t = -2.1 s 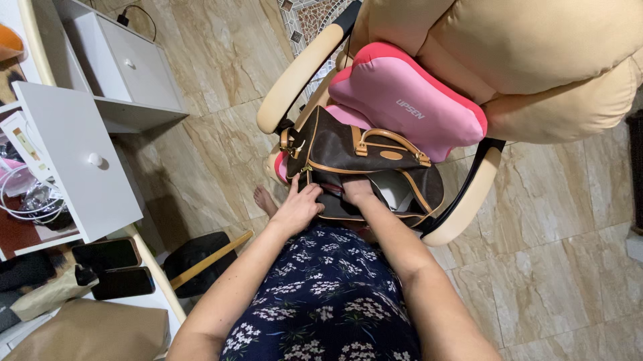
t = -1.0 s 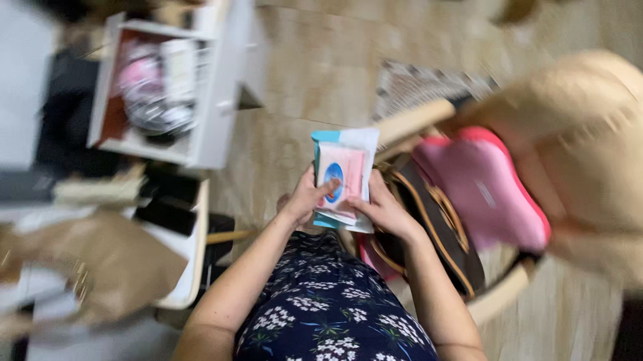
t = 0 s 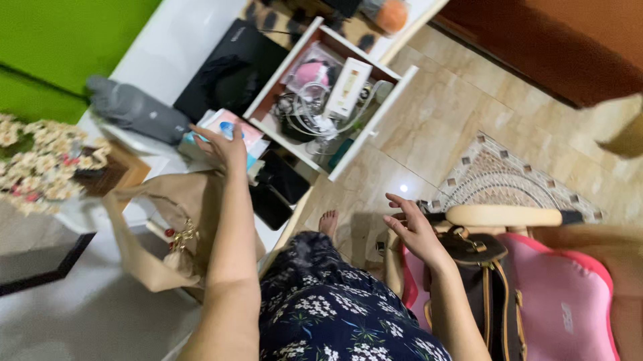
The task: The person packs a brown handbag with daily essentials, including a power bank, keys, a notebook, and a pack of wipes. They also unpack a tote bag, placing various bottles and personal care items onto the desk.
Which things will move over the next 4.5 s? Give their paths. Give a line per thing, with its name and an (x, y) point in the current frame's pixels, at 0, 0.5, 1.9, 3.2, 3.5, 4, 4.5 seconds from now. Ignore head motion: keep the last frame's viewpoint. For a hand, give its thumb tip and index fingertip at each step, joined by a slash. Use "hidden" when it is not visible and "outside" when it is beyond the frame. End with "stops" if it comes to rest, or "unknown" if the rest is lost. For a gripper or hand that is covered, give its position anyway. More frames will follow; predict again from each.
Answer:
brown handbag with tan trim: (480, 293) (480, 293) (477, 277) (481, 275) (477, 273) (474, 276) (473, 281)
pink wipes pack: (229, 134) (222, 107) stops
teal and white wipes pack: (219, 145) (212, 122) stops
left hand: (239, 123)/(188, 125) (454, 211)/(471, 197) (446, 299)/(440, 288) (447, 285)/(460, 284) (449, 284)/(456, 283) stops
right hand: (386, 219)/(388, 195) (496, 250)/(499, 238) (446, 299)/(444, 293) (462, 284)/(466, 276) (450, 284)/(457, 280) stops

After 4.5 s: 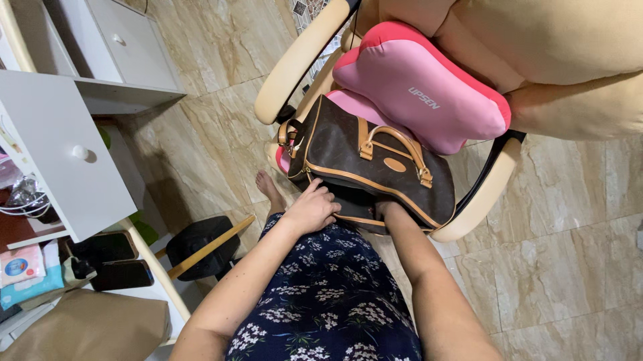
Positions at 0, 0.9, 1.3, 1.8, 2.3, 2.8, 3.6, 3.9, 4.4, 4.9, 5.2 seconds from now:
brown bracelets and metal bangles: hidden (361, 188) (278, 226) (44, 317) outside outside outside stops
left hand: (333, 221)/(336, 212) (348, 190)/(360, 174) (269, 200)/(287, 192) (33, 305)/(32, 294) outside outside outside outside (333, 230)/(353, 217) (323, 231)/(327, 231) (325, 232)/(327, 231)
right hand: (363, 190)/(368, 177) (362, 201)/(364, 193) (280, 264)/(267, 224) (163, 332)/(131, 307) (79, 354)/(46, 336) (75, 337)/(52, 320) (117, 293)/(93, 275) (198, 232)/(185, 212) (368, 208)/(361, 199) (374, 200)/(364, 178) (382, 190)/(370, 178)

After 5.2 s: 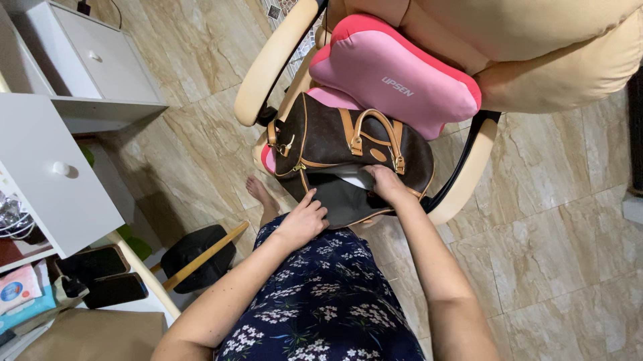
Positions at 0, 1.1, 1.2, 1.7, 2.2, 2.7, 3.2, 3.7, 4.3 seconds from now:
brown handbag with tan trim: (352, 162) (354, 160) (354, 159) (353, 184) (353, 184) (353, 184) (353, 184) (353, 184) (340, 192)
orange beaded bracelets: hidden hidden hidden (327, 186) (167, 251) outside outside outside outside
left hand: (318, 226)/(320, 225) (324, 220)/(327, 222) (324, 219)/(326, 221) (314, 203)/(310, 171) (155, 241)/(168, 232) outside (5, 317)/outside (32, 241)/outside (308, 208)/(305, 204)
right hand: (374, 183)/(361, 172) (365, 199)/(365, 193) (364, 201)/(364, 195) (335, 209)/(348, 194) (159, 286)/(139, 256) (116, 324)/(104, 306) (134, 302)/(127, 283) (228, 222)/(225, 206) (334, 226)/(328, 217)

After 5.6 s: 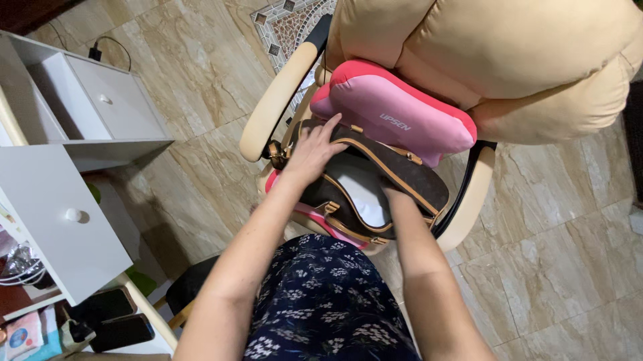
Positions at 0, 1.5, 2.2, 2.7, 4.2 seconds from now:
brown handbag with tan trim: (364, 183) (354, 230) (354, 230) (354, 230) (366, 193)
white computer mouse: hidden (94, 287) (60, 319) (66, 315) (66, 315)
left hand: (331, 152)/(345, 146) (66, 297)/(70, 280) (73, 314)/(47, 310) (159, 249)/(139, 233) (306, 237)/(313, 226)
right hand: (380, 164)/(382, 153) (226, 285)/(219, 271) (197, 302)/(194, 286) (296, 207)/(294, 197) (307, 182)/(315, 180)

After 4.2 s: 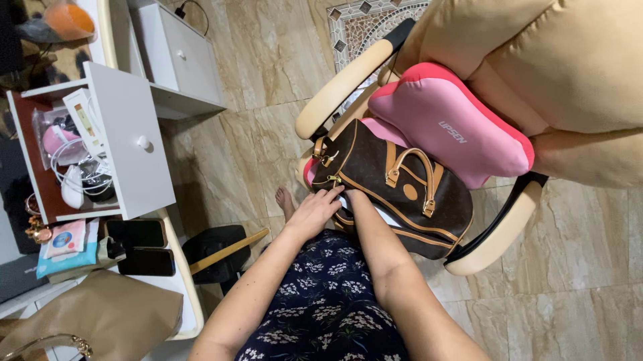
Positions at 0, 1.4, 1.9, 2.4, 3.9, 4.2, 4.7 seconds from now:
white computer mouse: (72, 187) (72, 187) (72, 187) (72, 187) (72, 187) (72, 187) (106, 214)
black charger with cable: hidden (215, 219) (163, 209) (172, 219) stops
white wooden drawer: (88, 148) (88, 148) (88, 148) (88, 148) (102, 195) (95, 202) (116, 193)
slim white box: (86, 120) (86, 120) (86, 120) (86, 120) (96, 165) (89, 171) (317, 81)
left hand: (327, 213)/(337, 205) (194, 231)/(192, 205) (155, 228)/(131, 212) (136, 215)/(102, 204) (122, 182)/(121, 181) (113, 189)/(87, 183) (55, 217)/(43, 213)
right hand: (334, 167)/(341, 168) (206, 251)/(199, 218) (159, 264)/(153, 238) (165, 243)/(163, 223) (117, 177)/(148, 159) (113, 194)/(140, 179) (157, 181)/(160, 183)

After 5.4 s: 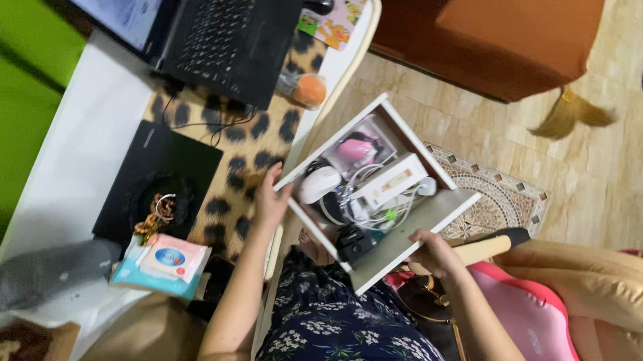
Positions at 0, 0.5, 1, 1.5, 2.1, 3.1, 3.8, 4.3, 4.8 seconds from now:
pink wipes pack: (172, 258) (172, 258) (172, 258) (172, 258) (172, 258) (172, 258) (172, 258) (174, 266) (143, 287)
teal and white wipes pack: (157, 276) (157, 276) (157, 276) (157, 276) (157, 276) (157, 276) (157, 276) (156, 285) (188, 270)
white wooden drawer: (370, 193) (406, 154) (371, 130) (364, 113) (360, 112) hidden hidden hidden hidden
left hand: (291, 183)/(280, 163) (348, 193)/(332, 179) (382, 193)/(378, 173) (389, 168)/(379, 152) (368, 165)/(355, 157) (351, 156)/(347, 149) (233, 241)/(224, 233) (172, 288)/(151, 306) (146, 303)/(149, 291)
right hand: (414, 236)/(408, 237) (430, 195)/(425, 194) (396, 151)/(393, 151) (387, 119)/(386, 112) (364, 110)/(363, 115) (326, 105)/(319, 108) (261, 232)/(254, 236) (183, 271)/(189, 255) (172, 259)/(180, 250)

